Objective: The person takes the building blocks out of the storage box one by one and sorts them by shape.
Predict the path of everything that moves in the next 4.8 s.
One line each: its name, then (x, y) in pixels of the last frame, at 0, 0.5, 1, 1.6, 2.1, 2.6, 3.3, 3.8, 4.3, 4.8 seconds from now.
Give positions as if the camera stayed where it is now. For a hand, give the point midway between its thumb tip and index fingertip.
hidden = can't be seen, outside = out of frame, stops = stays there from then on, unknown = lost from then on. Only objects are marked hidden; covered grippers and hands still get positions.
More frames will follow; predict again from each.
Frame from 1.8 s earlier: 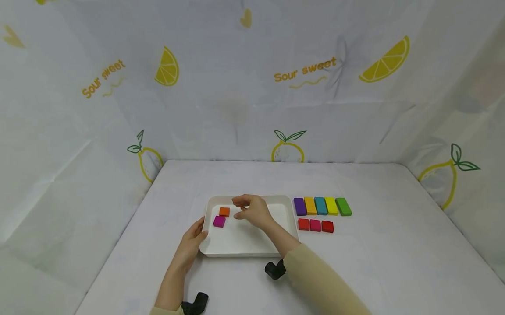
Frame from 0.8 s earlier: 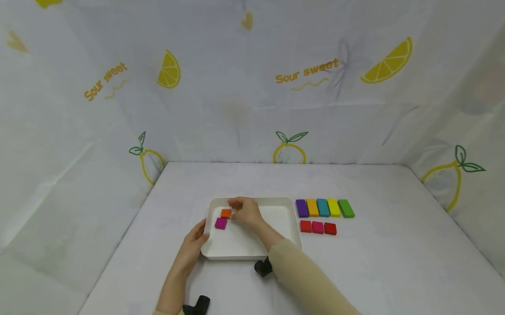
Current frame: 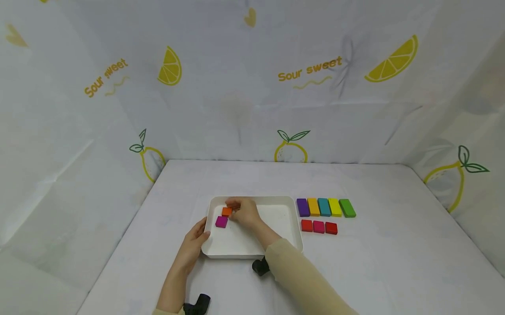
orange square block: (226, 212) (232, 208) (255, 198) (302, 195) (330, 207) (338, 220) (349, 225) (346, 229) stops
right hand: (233, 211) (238, 207) (263, 197) (311, 193) (340, 204) (347, 219) (356, 224) (353, 227) stops

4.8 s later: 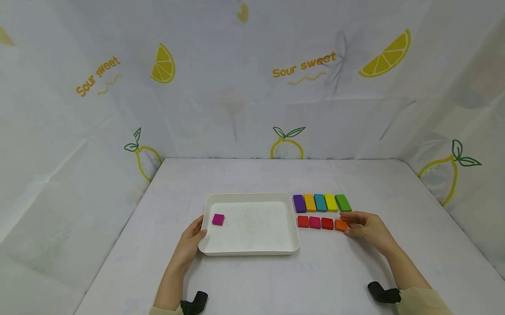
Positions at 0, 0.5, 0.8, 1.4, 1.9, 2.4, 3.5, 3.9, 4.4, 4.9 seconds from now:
magenta square block: (218, 220) (218, 220) (218, 220) (218, 220) (218, 220) (218, 220) (218, 219) (219, 219) (228, 214) (257, 204)
right hand: (347, 224) (346, 211) (320, 203) (259, 206) (230, 213) (223, 214) (224, 220) (225, 219) (234, 213) (265, 202)

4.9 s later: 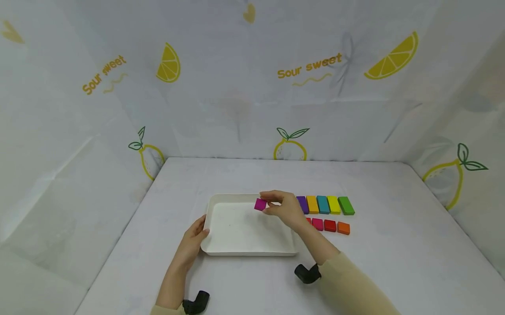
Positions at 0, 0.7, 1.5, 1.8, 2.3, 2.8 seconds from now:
magenta square block: (260, 205) (323, 197) (361, 227) stops
right hand: (268, 203) (332, 195) (368, 224) (368, 227) stops

